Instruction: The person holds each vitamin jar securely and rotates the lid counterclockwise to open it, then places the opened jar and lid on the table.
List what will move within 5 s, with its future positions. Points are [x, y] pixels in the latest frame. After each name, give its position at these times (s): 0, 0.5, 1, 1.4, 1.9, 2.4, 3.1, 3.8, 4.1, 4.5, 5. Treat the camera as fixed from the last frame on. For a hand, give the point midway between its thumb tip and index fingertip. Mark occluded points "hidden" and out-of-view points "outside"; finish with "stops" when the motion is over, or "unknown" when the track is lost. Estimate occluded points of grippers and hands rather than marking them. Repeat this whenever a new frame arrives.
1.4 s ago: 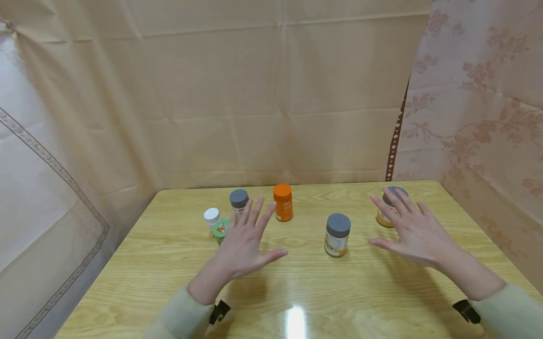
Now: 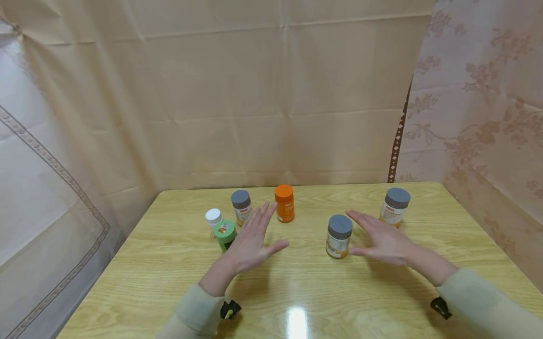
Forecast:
vitamin jar with white and orange label: [339, 240] [339, 240] [339, 240] [339, 240] [338, 240] [343, 235] [355, 226] [357, 222] [355, 221] [354, 222] [351, 223]
gray lid with orange inside: [340, 225] [340, 225] [340, 225] [340, 225] [340, 225] [341, 218] [343, 211] [337, 212] [333, 214] [329, 215] [326, 218]
left hand: [282, 221] [286, 219] [293, 222] [297, 224] [302, 225] [303, 223] [312, 216] [321, 211] [325, 210] [330, 212] [330, 217]
right hand: [348, 230] [347, 236] [342, 241] [339, 240] [338, 238] [343, 234] [354, 229] [355, 227] [354, 227] [353, 227] [349, 228]

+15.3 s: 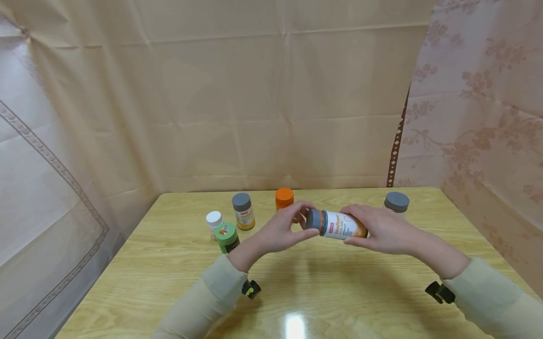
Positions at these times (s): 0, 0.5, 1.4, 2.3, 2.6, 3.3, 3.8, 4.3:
vitamin jar with white and orange label: [342, 226] [344, 225] [343, 226] [343, 224] [344, 223] [346, 215] [349, 204] [346, 195]
gray lid with orange inside: [315, 220] [317, 220] [315, 220] [314, 219] [310, 216] [301, 213] [301, 210] [305, 210]
left hand: [318, 222] [318, 215] [318, 221] [318, 220] [315, 218] [306, 215] [305, 210] [308, 210]
right hand: [342, 228] [344, 226] [343, 227] [343, 226] [345, 225] [349, 218] [351, 208] [347, 199]

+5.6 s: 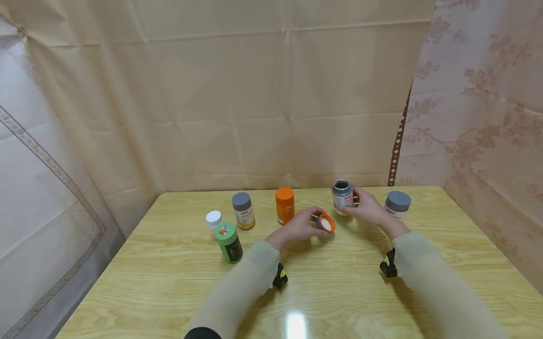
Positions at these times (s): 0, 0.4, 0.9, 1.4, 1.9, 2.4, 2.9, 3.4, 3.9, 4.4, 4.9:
left hand: [328, 224] [332, 226] [333, 229] [332, 229] [327, 227] [322, 228] [318, 227] [318, 228] [324, 231] [335, 231] [341, 227]
right hand: [343, 200] [343, 205] [343, 205] [344, 204] [346, 198] [349, 187] [359, 186] [382, 190] [399, 196] [405, 204] [400, 210]

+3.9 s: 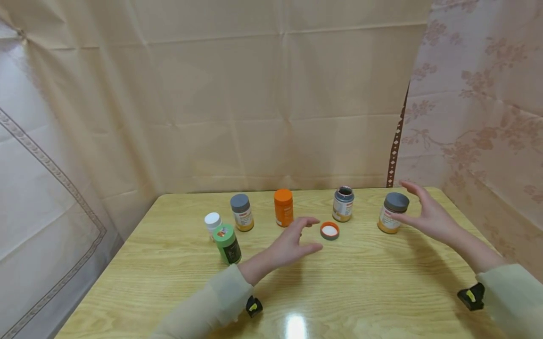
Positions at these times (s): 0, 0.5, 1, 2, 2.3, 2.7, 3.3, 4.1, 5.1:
wide gray-lidded vitamin jar with white and orange label: [393, 213] [393, 213] [393, 213] [393, 213] [391, 215] [386, 209] [366, 212] [344, 223] [342, 229]
left hand: [321, 233] [333, 232] [339, 228] [346, 226] [344, 225] [342, 220] [331, 214] [324, 215] [326, 222]
right hand: [397, 197] [403, 205] [399, 212] [392, 214] [391, 214] [387, 209] [368, 214] [350, 228] [346, 231]

